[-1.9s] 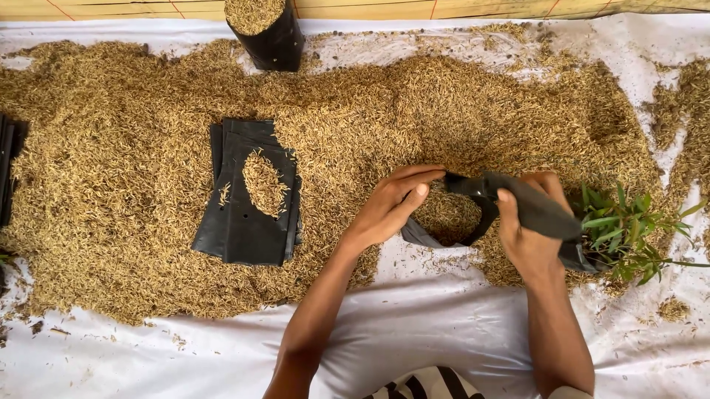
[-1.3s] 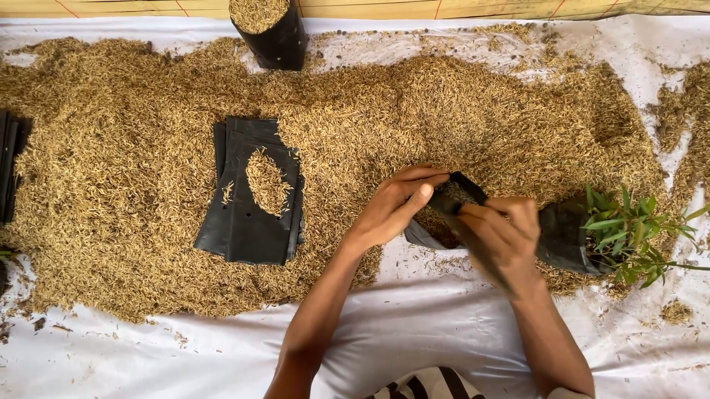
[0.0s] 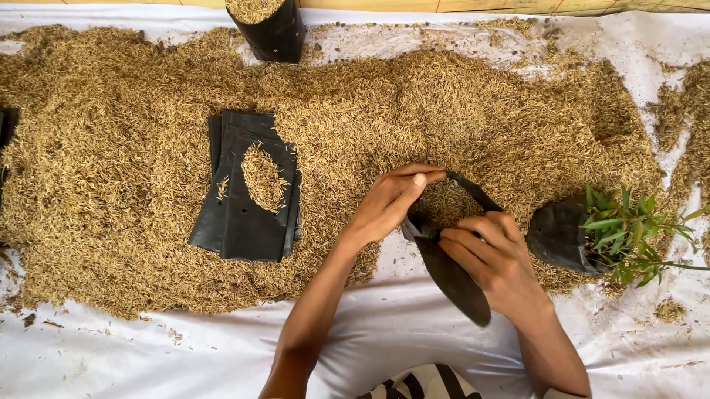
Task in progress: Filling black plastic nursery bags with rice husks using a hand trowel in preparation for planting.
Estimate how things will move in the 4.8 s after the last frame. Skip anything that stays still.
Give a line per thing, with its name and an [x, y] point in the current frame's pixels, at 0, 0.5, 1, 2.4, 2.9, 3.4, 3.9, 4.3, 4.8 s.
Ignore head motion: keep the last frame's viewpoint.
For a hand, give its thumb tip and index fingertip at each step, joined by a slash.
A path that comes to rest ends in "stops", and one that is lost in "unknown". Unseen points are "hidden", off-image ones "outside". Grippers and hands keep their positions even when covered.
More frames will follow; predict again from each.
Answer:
black hand trowel: [446, 268] [462, 276] [512, 276] [516, 229] [529, 213] [508, 173] [528, 124] [541, 91] [511, 116]
left hand: [422, 179]/[443, 180] [417, 202]/[441, 176] [413, 202]/[444, 176] [415, 202]/[443, 178] [414, 202]/[442, 179] [417, 200]/[444, 175] stops
right hand: [440, 250]/[439, 245] [461, 252]/[463, 256] [486, 273]/[481, 255] [482, 214]/[483, 210] [503, 199]/[506, 204] [461, 198]/[479, 174] [580, 151]/[576, 124] [586, 108]/[562, 87] [519, 120]/[522, 105]

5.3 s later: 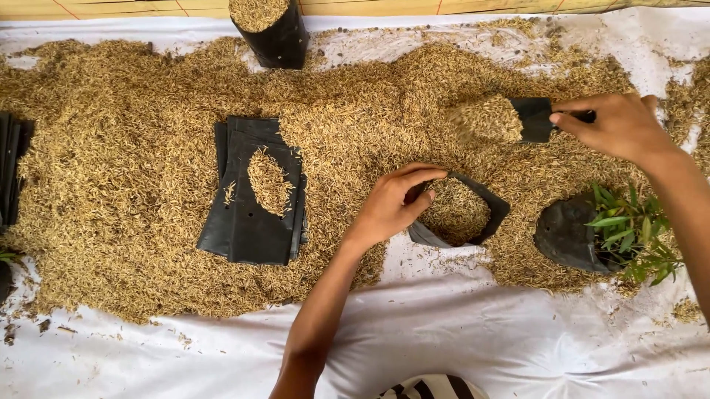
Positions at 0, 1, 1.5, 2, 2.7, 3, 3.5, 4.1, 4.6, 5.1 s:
black hand trowel: [528, 119] [548, 135] [517, 126] [504, 121] [527, 172] [517, 210] [571, 162] [516, 139] [495, 126] [532, 155]
left hand: [431, 195]/[447, 173] [431, 194]/[450, 171] [430, 196]/[450, 172] [432, 194]/[451, 176] [424, 193]/[432, 175] [425, 192]/[433, 173] [424, 189]/[432, 171] [423, 190]/[431, 171] [423, 189]/[430, 174] [422, 187]/[429, 179]
right hand: [556, 117]/[560, 110] [592, 118]/[587, 108] [529, 125]/[530, 117] [516, 122]/[524, 117] [555, 173]/[556, 162] [548, 211]/[552, 195] [608, 161]/[613, 154] [528, 141]/[533, 131] [506, 129]/[509, 123] [569, 163]/[567, 146]

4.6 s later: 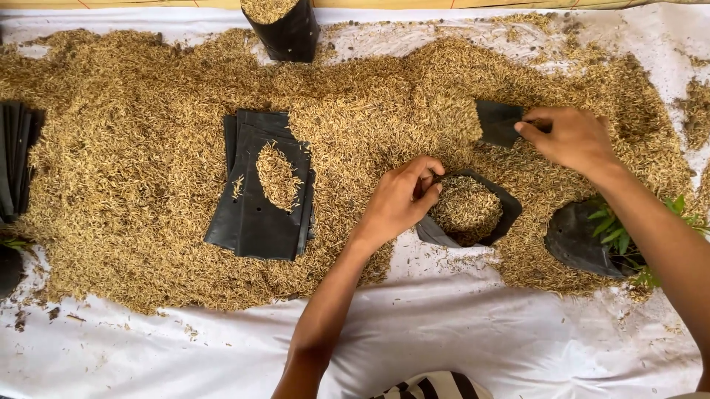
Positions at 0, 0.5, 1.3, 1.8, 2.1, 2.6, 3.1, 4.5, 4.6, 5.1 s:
black hand trowel: [508, 123] [546, 154] [673, 87] [595, 193] [606, 208] [594, 194] [571, 201] [549, 236] [572, 234] [609, 200]
right hand: [519, 127]/[522, 121] [584, 163]/[582, 146] [682, 134]/[656, 158] [575, 188]/[598, 167] [576, 202]/[575, 188] [568, 187]/[567, 179] [539, 191]/[541, 190] [515, 230]/[532, 249] [539, 229]/[549, 247] [575, 194]/[579, 183]

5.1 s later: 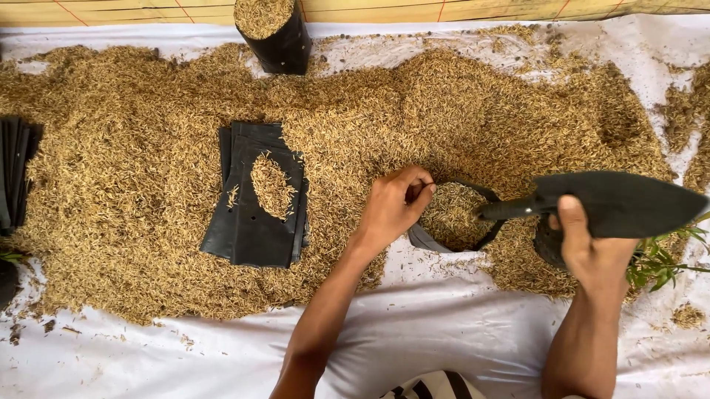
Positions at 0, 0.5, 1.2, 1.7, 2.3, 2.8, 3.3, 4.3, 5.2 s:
black hand trowel: [593, 203] [585, 192] [534, 216] [506, 234] [489, 252] [506, 250] [533, 236] [566, 235] [555, 196]
right hand: [562, 197]/[565, 187] [559, 182]/[557, 173] [509, 205]/[506, 210] [475, 219]/[476, 223] [467, 242]/[470, 247] [479, 242]/[480, 236] [505, 220]/[502, 229] [530, 224]/[524, 220] [524, 191]/[532, 174]

